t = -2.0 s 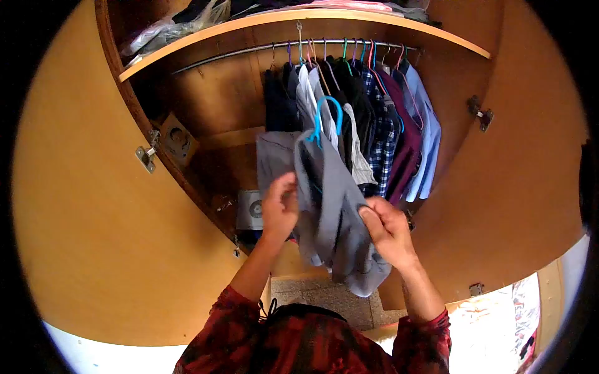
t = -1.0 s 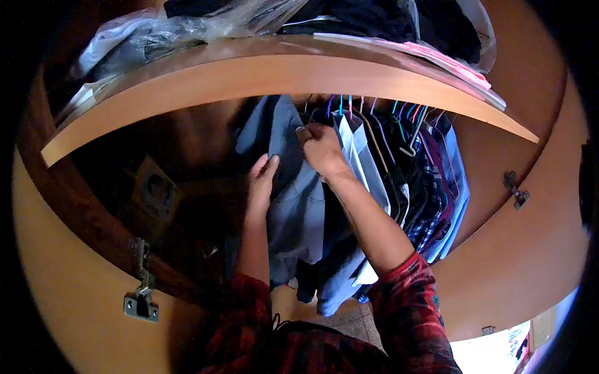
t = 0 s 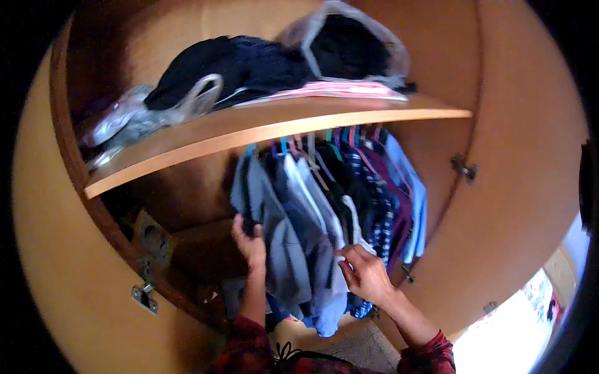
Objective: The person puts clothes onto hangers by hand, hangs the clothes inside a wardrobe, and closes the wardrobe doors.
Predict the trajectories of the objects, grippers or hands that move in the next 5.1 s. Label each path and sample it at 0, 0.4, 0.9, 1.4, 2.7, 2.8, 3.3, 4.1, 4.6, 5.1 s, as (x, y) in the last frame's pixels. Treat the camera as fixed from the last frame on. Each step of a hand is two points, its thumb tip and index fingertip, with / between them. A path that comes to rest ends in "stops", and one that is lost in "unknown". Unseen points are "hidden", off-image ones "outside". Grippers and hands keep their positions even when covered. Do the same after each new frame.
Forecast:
gray jacket on blue hanger: (271, 224) (313, 271) hidden hidden hidden hidden hidden hidden hidden hidden
light gray patterned shirt: hidden outside outside outside outside hidden hidden outside outside (501, 354)
left hand: (257, 227)/(240, 216) (383, 333)/(387, 324) outside/(431, 373) outside outside/(438, 373) outside outside outside/(439, 371) (513, 350)/(513, 355) (537, 324)/(542, 327)
right hand: (346, 265)/(342, 256) (421, 359)/(423, 354) outside outside outside outside outside (457, 370)/(456, 373) outside (498, 369)/(499, 365)

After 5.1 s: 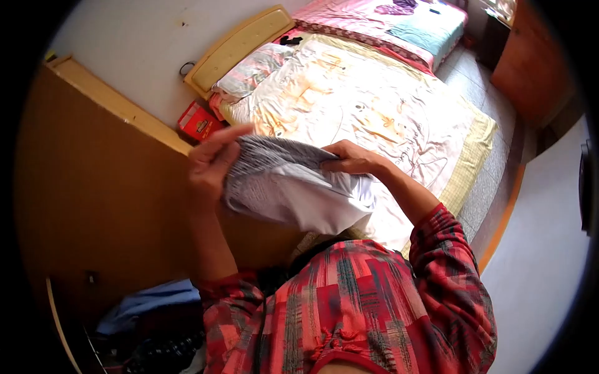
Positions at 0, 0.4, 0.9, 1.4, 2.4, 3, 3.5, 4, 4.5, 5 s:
light gray patterned shirt: (295, 185) (310, 175) (331, 171) (340, 101) (329, 186) (337, 185) (348, 149) (325, 146) (297, 171) (323, 178)
lavender wire hanger: (426, 164) (426, 164) (426, 164) (426, 164) (426, 164) (424, 171) (420, 173) (420, 128) (364, 169) (358, 169)
left hand: (241, 147)/(251, 128) (222, 150)/(230, 142) (257, 160)/(252, 151) (261, 147)/(256, 133) (281, 177)/(284, 177) (296, 167)/(293, 172) (296, 160)/(293, 158) (296, 155)/(291, 139) (283, 164)/(278, 139) (312, 136)/(307, 146)
right hand: (324, 166)/(318, 162) (387, 100)/(378, 96) (413, 108)/(406, 102) (405, 103)/(406, 104) (420, 123)/(421, 126) (416, 162)/(416, 160) (421, 178)/(419, 178) (438, 117)/(436, 121) (374, 157)/(380, 160) (337, 130)/(334, 123)

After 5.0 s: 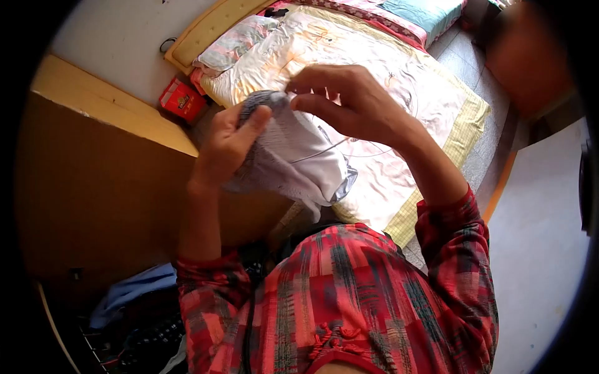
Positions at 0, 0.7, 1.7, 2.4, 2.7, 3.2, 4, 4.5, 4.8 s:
light gray patterned shirt: (290, 157) (240, 199) (263, 161) (222, 149) (222, 161) (231, 173) (236, 150) (270, 131) (274, 138)
lavender wire hanger: (328, 148) (199, 192) (188, 140) (112, 171) (109, 181) (131, 208) (108, 169) (214, 47) (244, 35)
left hand: (273, 111)/(271, 122) (144, 207)/(145, 180) (185, 163)/(193, 165) (108, 191)/(124, 206) (103, 196)/(116, 204) (135, 222)/(134, 228) (127, 160)/(119, 145) (131, 190)/(163, 185) (140, 208)/(152, 195)
right hand: (301, 103)/(300, 95) (276, 185)/(262, 181) (284, 114)/(299, 90) (264, 105)/(246, 102) (246, 76)/(240, 72) (224, 68)/(229, 70) (193, 108)/(200, 111) (278, 39)/(271, 47) (299, 40)/(290, 46)

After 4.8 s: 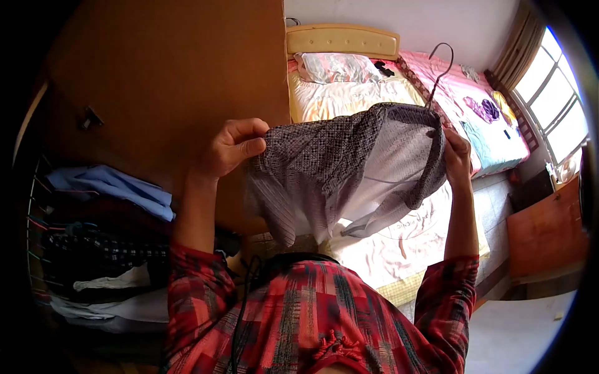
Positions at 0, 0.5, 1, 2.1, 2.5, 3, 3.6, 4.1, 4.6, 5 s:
light gray patterned shirt: (346, 173) (342, 182) (304, 210) (146, 349) (126, 336) (133, 333) stops
lavender wire hanger: (428, 110) (409, 175) (242, 203) hidden hidden hidden hidden hidden hidden hidden
left hand: (258, 141)/(273, 141) (256, 158)/(259, 137) (231, 243)/(219, 228) outside outside/(194, 373) outside/(231, 372) outside outside outside (237, 361)/(236, 361)
right hand: (439, 136)/(431, 134) (438, 146)/(435, 149) (295, 184)/(294, 186) (93, 372)/(99, 372) unknown

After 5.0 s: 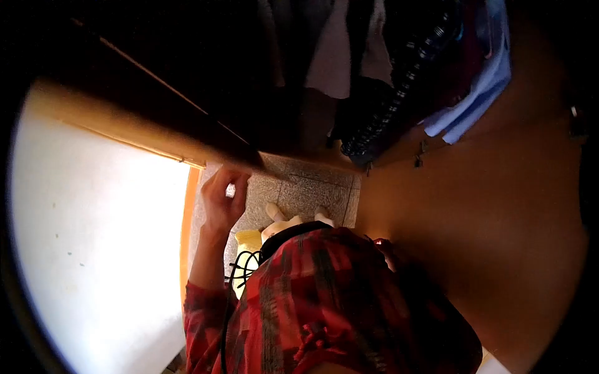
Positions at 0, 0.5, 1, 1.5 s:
left wooden wardrobe door: (140, 122) (222, 50) (211, 56) (211, 56)
right wooden wardrobe door: (487, 224) (499, 221) (305, 218) (253, 121)
left hand: (243, 173)/(244, 173) (289, 109)/(286, 104) (196, 156)/(199, 148) (173, 186)/(175, 180)
right hand: (375, 243)/(374, 246) (437, 272)/(434, 269) (431, 280)/(434, 274) (323, 142)/(318, 160)

